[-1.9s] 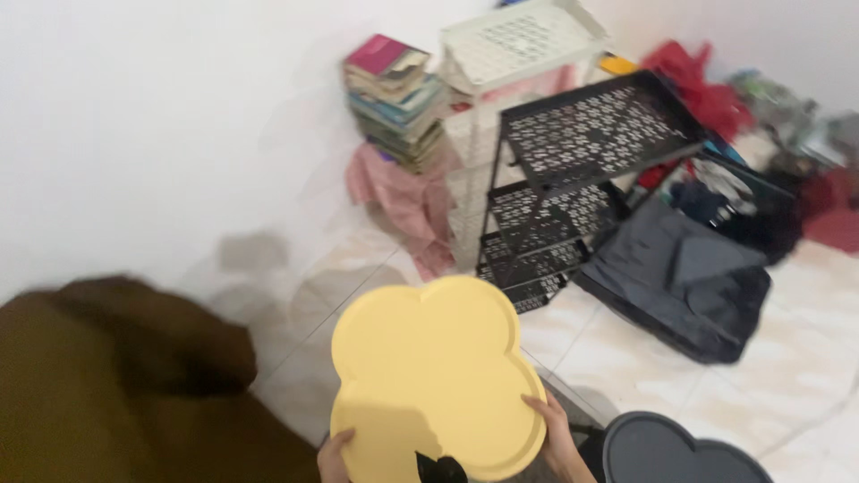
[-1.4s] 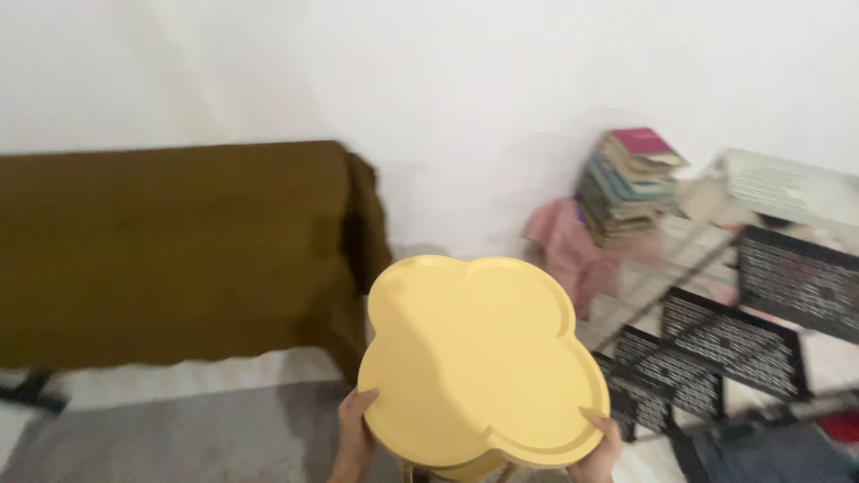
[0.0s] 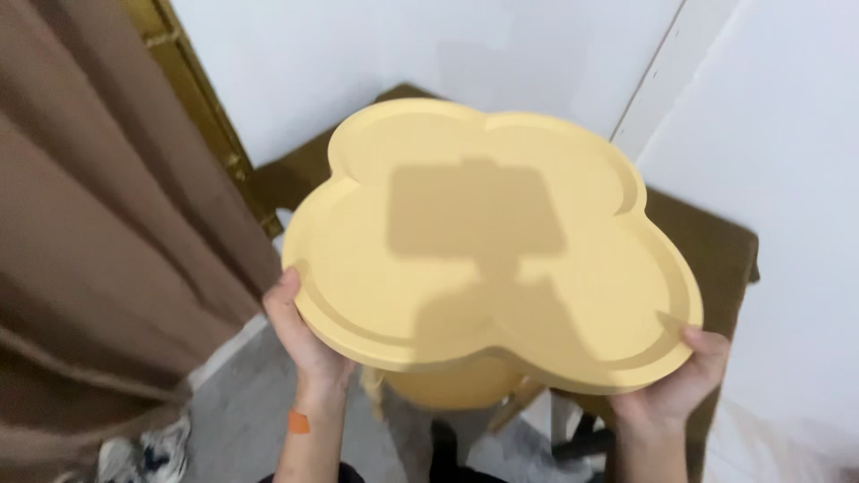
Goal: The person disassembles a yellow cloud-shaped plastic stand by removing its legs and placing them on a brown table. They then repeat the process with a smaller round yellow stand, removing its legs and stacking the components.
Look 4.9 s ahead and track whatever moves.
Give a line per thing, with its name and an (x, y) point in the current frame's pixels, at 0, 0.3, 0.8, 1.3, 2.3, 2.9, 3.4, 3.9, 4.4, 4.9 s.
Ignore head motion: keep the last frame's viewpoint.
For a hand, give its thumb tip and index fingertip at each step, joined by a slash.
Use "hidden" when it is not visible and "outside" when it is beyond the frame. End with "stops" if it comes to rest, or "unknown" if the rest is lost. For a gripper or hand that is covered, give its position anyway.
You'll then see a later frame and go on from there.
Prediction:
yellow cloud-shaped tabletop: (490, 241) (456, 66) outside outside outside outside (603, 13) (592, 50) outside outside
round yellow tray with legs: (450, 382) (405, 170) (475, 45) (507, 55) (485, 51) (495, 30) (522, 106) (495, 140) (497, 67) (480, 9)
yellow plastic tube leg: (526, 392) (482, 175) (529, 55) (556, 68) hidden hidden (581, 128) hidden hidden hidden
left hand: (286, 271)/(330, 236) (262, 31)/(317, 41) outside outside outside outside (491, 78)/(487, 71) (509, 157)/(507, 132) (497, 93)/(498, 87) outside
right hand: (686, 326)/(649, 276) (690, 154)/(635, 124) outside (667, 55)/(683, 47) (592, 99)/(589, 107) (612, 48)/(635, 53) (487, 127)/(500, 122) (565, 175)/(577, 170) (567, 89)/(589, 75) (559, 33)/(561, 38)

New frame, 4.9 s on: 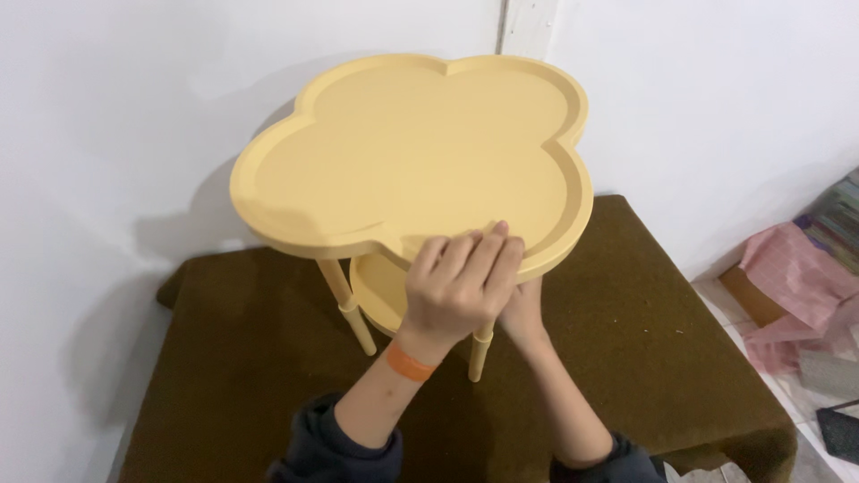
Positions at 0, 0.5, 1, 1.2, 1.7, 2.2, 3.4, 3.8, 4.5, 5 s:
yellow cloud-shaped tabletop: (423, 161) (414, 156) (404, 157) (403, 156) (402, 158) (406, 153) (403, 157) (403, 151) (410, 156) (435, 154)
round yellow tray with legs: (389, 293) (384, 289) (379, 295) (378, 294) (379, 299) (384, 291) (381, 294) (381, 289) (387, 290) (446, 322)
left hand: (517, 233)/(514, 226) (501, 227)/(506, 231) (495, 226)/(503, 225) (490, 223)/(501, 223) (494, 220)/(502, 220) (500, 222)/(509, 223) (488, 212)/(498, 218) (493, 214)/(505, 212) (517, 223)/(531, 208) (511, 234)/(509, 212)
right hand: (490, 251)/(484, 245) (481, 247)/(482, 252) (480, 243)/(486, 243) (479, 241)/(488, 243) (500, 236)/(499, 240) (495, 230)/(513, 223) (483, 230)/(468, 217) (475, 232)/(471, 214) (480, 227)/(491, 202) (518, 234)/(517, 216)

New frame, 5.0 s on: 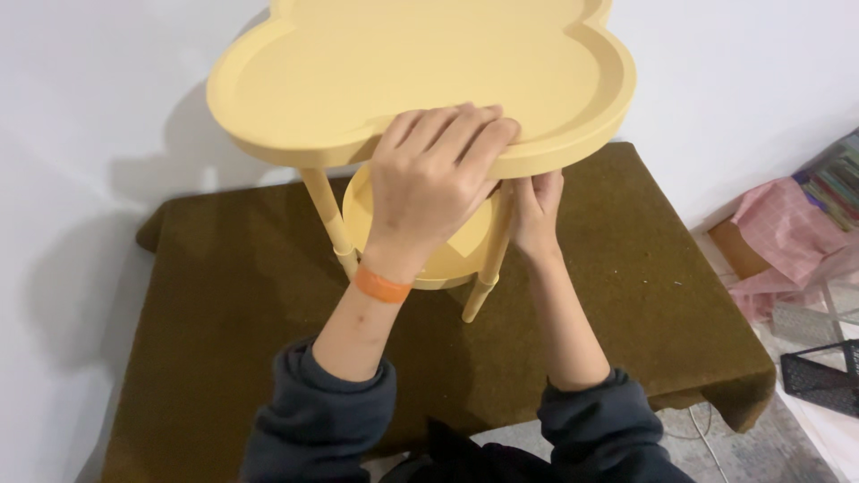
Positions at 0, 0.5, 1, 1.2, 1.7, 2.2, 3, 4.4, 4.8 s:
yellow cloud-shaped tabletop: (427, 64) (442, 65) (476, 71) (457, 81) (433, 79) (428, 73) (428, 67) (441, 81) (487, 89)
round yellow tray with legs: (436, 248) (432, 224) (460, 224) (376, 220) (422, 252) (412, 257) (411, 253) (429, 221) (455, 229)
yellow plastic tube leg: hidden hidden hidden (335, 175) (321, 173) (315, 171) (313, 167) (326, 190) (414, 243)
left hand: (506, 148)/(506, 120) (313, 160)/(290, 107) (409, 187)/(418, 165) (486, 216)/(503, 191) (427, 155)/(434, 161) (424, 149)/(431, 159) (424, 141)/(428, 167) (355, 200)/(300, 188) (382, 215)/(328, 201)
right hand: (512, 161)/(511, 144) (373, 315)/(383, 267) (471, 266)/(473, 267) (490, 244)/(485, 230) (446, 195)/(440, 178) (446, 174)/(439, 167) (449, 178)/(443, 171) (364, 278)/(379, 262) (473, 252)/(472, 267)

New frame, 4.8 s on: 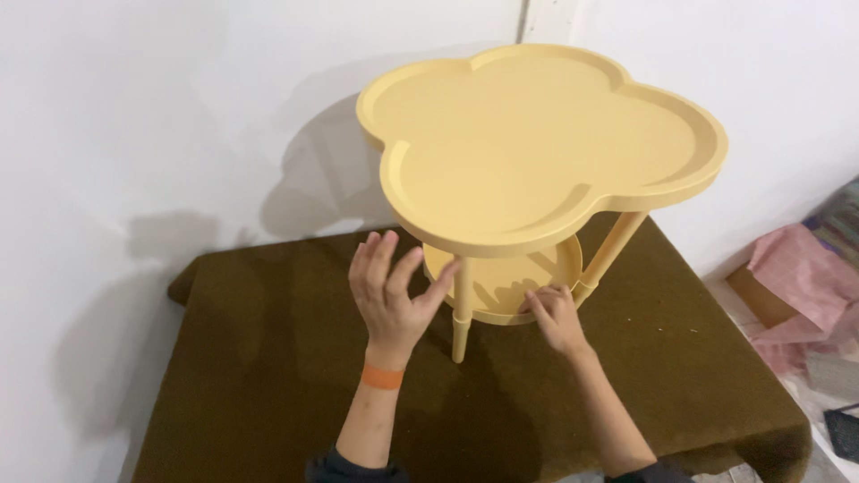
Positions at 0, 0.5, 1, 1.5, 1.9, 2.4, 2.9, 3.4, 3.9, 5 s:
yellow cloud-shaped tabletop: (534, 141) (531, 142) (529, 141) (524, 143) (519, 135) (515, 133) (502, 136) (514, 136) (505, 134) (483, 136)
round yellow tray with legs: (503, 271) (527, 270) (524, 275) (522, 277) (525, 271) (526, 271) (536, 270) (535, 276) (532, 271) (497, 279)
yellow plastic tube leg: (463, 284) (465, 282) (467, 288) (470, 294) (472, 300) hidden hidden hidden hidden (494, 291)
left hand: (453, 259)/(414, 247) (474, 226)/(466, 215) (471, 198)/(489, 217) (486, 196)/(484, 205) (474, 200)/(479, 206) (480, 210)/(480, 212) (472, 201)/(487, 212) (473, 203)/(487, 214) (517, 190)/(524, 209) (465, 208)/(461, 226)
right hand: (523, 294)/(520, 309) (467, 251)/(472, 225) (457, 230)/(463, 212) (466, 229)/(471, 205) (471, 207)/(464, 197) (456, 227)/(463, 208) (464, 248)/(468, 244) (461, 245)/(475, 240) (472, 220)/(473, 212) (494, 220)/(487, 238)

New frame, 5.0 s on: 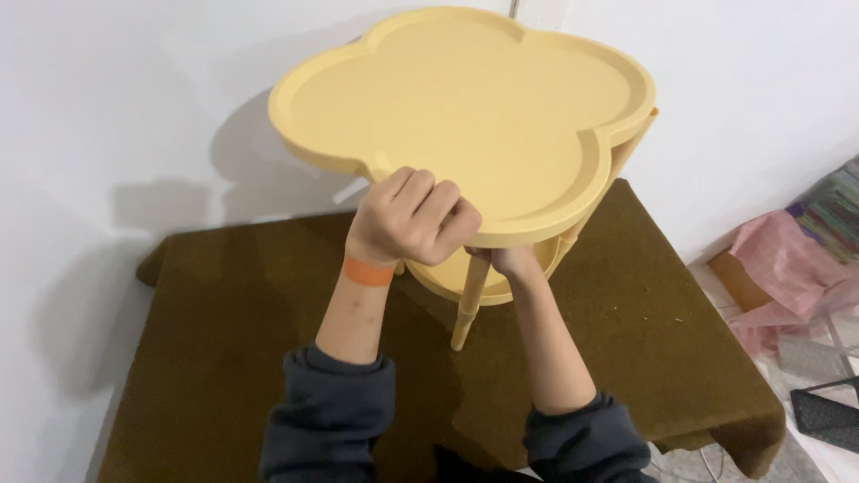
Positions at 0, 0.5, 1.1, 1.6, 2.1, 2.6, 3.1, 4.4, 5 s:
yellow cloud-shaped tabletop: (463, 118) (462, 137) (454, 131) (451, 127) (436, 102) (319, 176) (209, 375) (206, 200) (210, 179)
round yellow tray with legs: (476, 268) (488, 293) (476, 283) (450, 267) (457, 250) (458, 237) (460, 224) stops
yellow plastic tube leg: (474, 282) (472, 296) (467, 283) (470, 276) (474, 268) (480, 249) (486, 230) stops
yellow plastic tube leg: hidden hidden hidden hidden (364, 193) (370, 168) (375, 143) stops
left hand: (442, 195)/(438, 214) (436, 198)/(435, 219) (487, 259)/(476, 233) (511, 218)/(504, 206) (510, 251)/(510, 231) (108, 393)/(145, 271) outside (97, 261)/(85, 249) (108, 228)/(100, 222)
right hand: (475, 206)/(468, 225) (465, 224)/(458, 218) (488, 258)/(496, 241) (472, 203)/(472, 210) (517, 199)/(532, 194) (414, 339)/(416, 333) (306, 405)/(287, 383) (280, 215)/(289, 200) (279, 194)/(287, 178)

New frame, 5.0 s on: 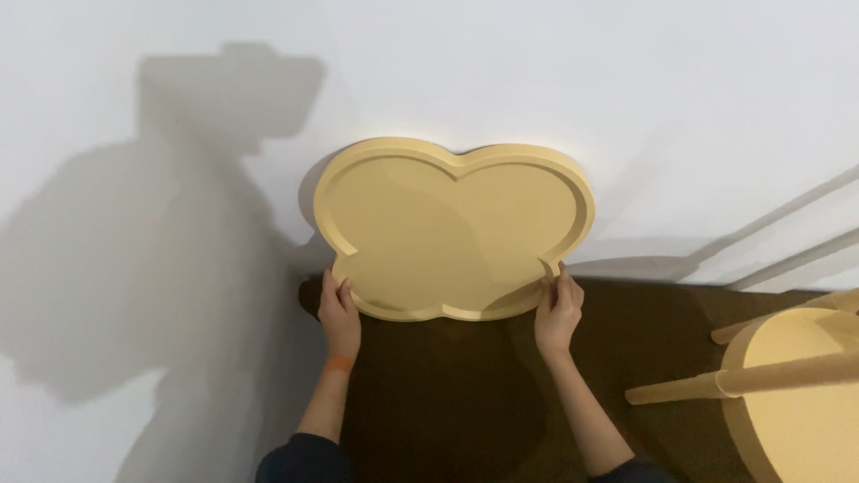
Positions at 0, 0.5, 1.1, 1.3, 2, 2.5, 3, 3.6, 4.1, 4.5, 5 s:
round yellow tray with legs: (805, 409) (805, 409) (805, 409) (805, 409) (826, 410) (790, 376) (793, 375) (802, 382) (853, 389) (853, 399) (835, 387)
yellow plastic tube leg: (795, 374) (795, 374) (795, 374) (795, 374) (795, 374) outside outside (746, 455) outside (850, 457) outside
yellow plastic tube leg: (804, 310) (804, 310) (804, 310) (804, 310) (804, 310) (804, 310) (804, 310) (801, 345) outside outside outside
left hand: (345, 282)/(334, 266) (378, 352)/(375, 344) outside outside outside outside outside outside outside outside outside
right hand: (544, 283)/(560, 264) (532, 392)/(564, 363) outside outside outside outside outside outside outside outside outside

